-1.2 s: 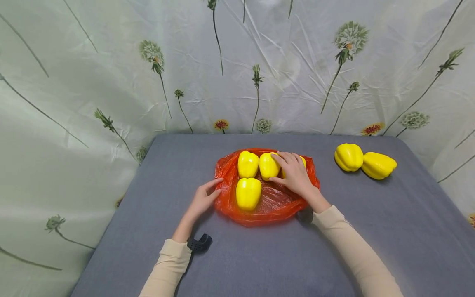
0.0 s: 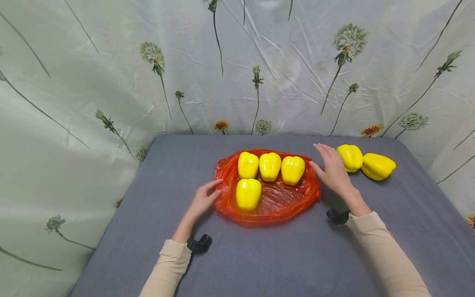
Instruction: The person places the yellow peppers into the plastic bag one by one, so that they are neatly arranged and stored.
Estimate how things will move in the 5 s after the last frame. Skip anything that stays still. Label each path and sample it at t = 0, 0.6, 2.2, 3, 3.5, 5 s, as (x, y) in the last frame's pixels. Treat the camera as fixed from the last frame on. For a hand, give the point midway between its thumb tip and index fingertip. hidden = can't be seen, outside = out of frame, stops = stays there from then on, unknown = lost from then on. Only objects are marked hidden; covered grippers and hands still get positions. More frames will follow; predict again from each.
yellow bell pepper: (350, 158) (345, 157) (344, 159) (341, 161) (342, 163) (332, 164)
right hand: (312, 155) (340, 147) (347, 152) (343, 154) (345, 156) (339, 159)

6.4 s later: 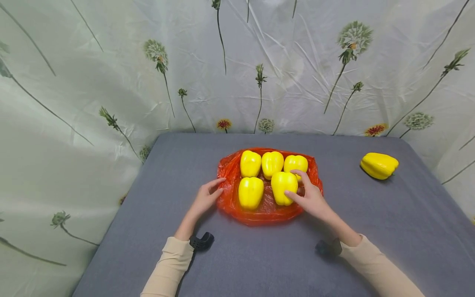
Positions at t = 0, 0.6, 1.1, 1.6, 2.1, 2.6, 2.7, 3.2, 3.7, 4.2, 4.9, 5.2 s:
yellow bell pepper: (284, 188) (276, 192) stops
yellow bell pepper: (379, 166) (379, 166) (379, 166) (379, 166) (379, 166) (379, 166) (379, 166) (380, 165) (371, 161) (365, 157) (360, 156) (355, 156)
right hand: (287, 183) (278, 187) (278, 187) (300, 182) (339, 167) (380, 161) (384, 161) (393, 166) (385, 158) (374, 153) (367, 152) (363, 153)

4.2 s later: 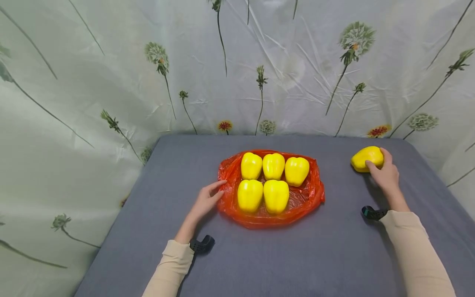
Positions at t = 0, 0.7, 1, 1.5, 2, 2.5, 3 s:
yellow bell pepper: (367, 159) (362, 158) (357, 158) (343, 163) (321, 174) (305, 188) (303, 199)
right hand: (377, 155) (370, 154) (365, 155) (350, 160) (327, 174) (309, 188) (305, 197)

